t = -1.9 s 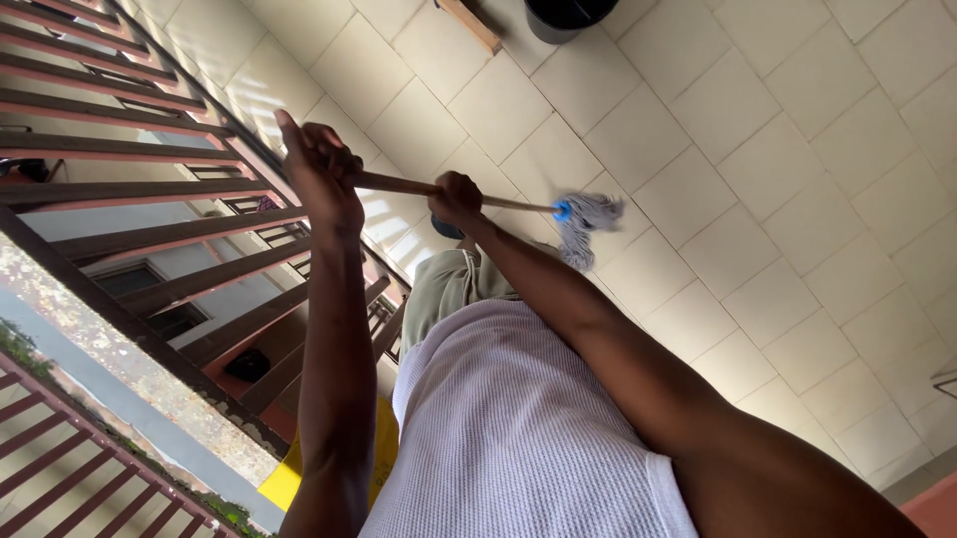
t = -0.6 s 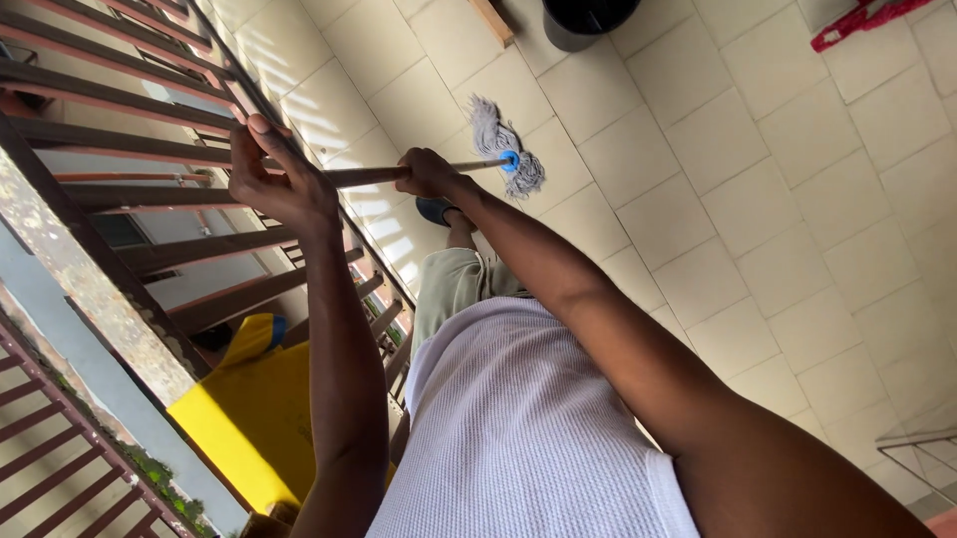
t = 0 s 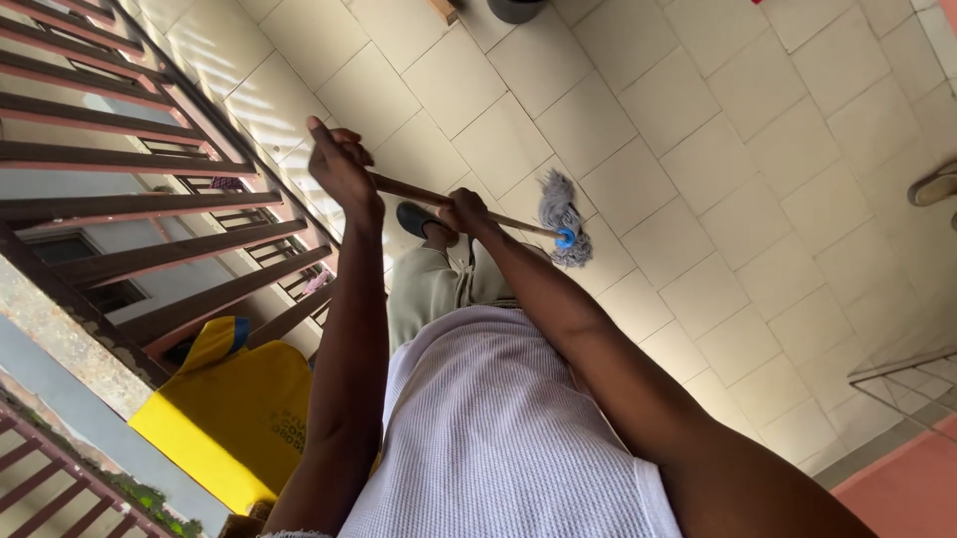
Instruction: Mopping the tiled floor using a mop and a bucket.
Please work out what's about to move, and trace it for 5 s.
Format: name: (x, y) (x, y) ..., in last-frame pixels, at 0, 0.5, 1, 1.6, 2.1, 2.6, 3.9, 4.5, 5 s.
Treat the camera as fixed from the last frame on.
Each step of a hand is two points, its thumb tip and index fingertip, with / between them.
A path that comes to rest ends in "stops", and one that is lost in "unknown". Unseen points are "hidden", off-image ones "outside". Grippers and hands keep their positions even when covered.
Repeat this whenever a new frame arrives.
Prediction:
string mop with wooden handle: (501, 220) (471, 210) (399, 124) (397, 147) (477, 190) (498, 210) (312, 39) (432, 144) (506, 219)
left hand: (307, 122)/(353, 143) (281, 84)/(337, 128) (223, 67)/(297, 113) (171, 154)/(232, 164) (271, 134)/(314, 157) (286, 103)/(353, 131) (224, 1)/(234, 37) (213, 50)/(239, 86) (315, 129)/(354, 141)
right hand: (438, 210)/(447, 213) (420, 190)/(426, 199) (346, 127)/(362, 136) (342, 178)/(352, 174) (413, 196)/(421, 198) (434, 200)/(445, 201) (300, 93)/(316, 86) (368, 159)/(379, 157) (434, 211)/(452, 216)

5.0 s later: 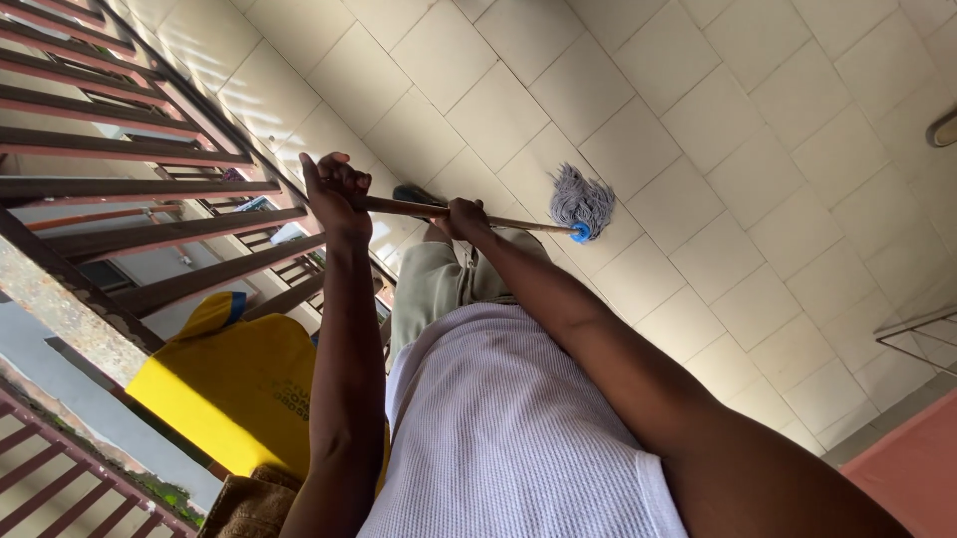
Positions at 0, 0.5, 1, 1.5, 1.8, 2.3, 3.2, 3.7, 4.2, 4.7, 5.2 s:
string mop with wooden handle: (501, 223) (469, 188) (365, 126) (273, 228) (289, 291) (367, 271) (362, 279) (276, 352) (347, 392) (410, 329) (402, 324)
left hand: (296, 154)/(337, 161) (253, 104)/(330, 144) (325, 160)/(376, 197) (238, 275)/(267, 276) (135, 383)/(165, 376) (188, 430)/(222, 408) (135, 421)/(200, 371) (120, 495)/(170, 433) outside (255, 508)/(281, 455) (221, 478)/(272, 430)
right hand: (429, 218)/(448, 221) (407, 159)/(428, 179) (357, 145)/(366, 151) (302, 235)/(301, 226) (287, 304)/(292, 289) (344, 301)/(349, 286) (339, 256)/(339, 246) (281, 328)/(290, 324) (343, 404)/(346, 390) (391, 340)/(395, 329) (383, 306)/(386, 300)

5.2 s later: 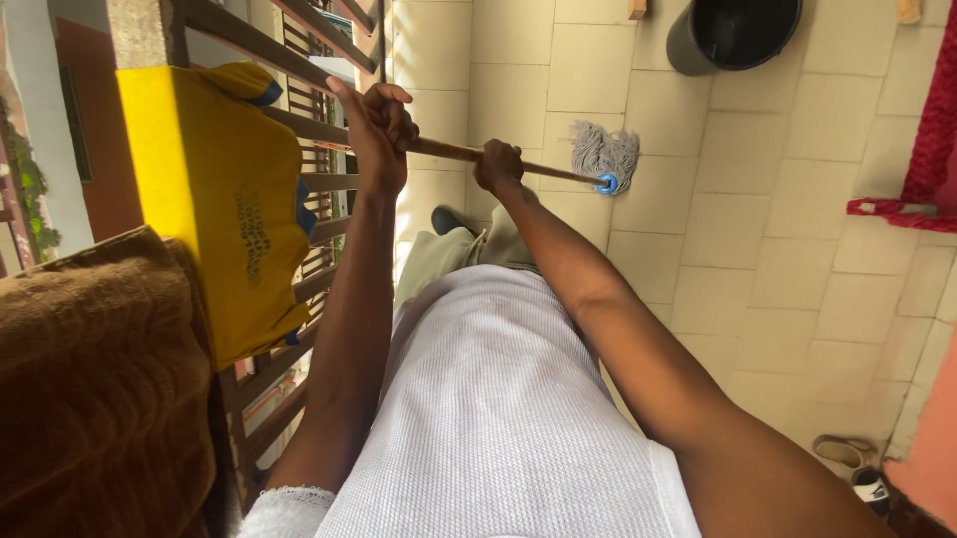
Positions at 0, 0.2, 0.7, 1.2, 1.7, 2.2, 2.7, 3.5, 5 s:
string mop with wooden handle: (528, 167) (482, 161) (358, 135) (378, 194) (474, 237) (509, 245) (387, 275) (344, 321) (266, 248)
left hand: (324, 88)/(400, 107) (257, 66)/(344, 98) (204, 88)/(290, 112) (182, 165)/(221, 162) (238, 270)/(290, 245) (279, 240)/(342, 229) (53, 277)/(178, 278) (105, 393)/(139, 404) outside/(102, 317)
right hand: (477, 162)/(482, 161) (436, 144)/(442, 146) (339, 131)/(357, 136) (341, 208)/(354, 202) (416, 248)/(426, 244) (462, 244)/(467, 232) (358, 242)/(359, 226) (313, 313)/(318, 306) (265, 214)/(281, 217)

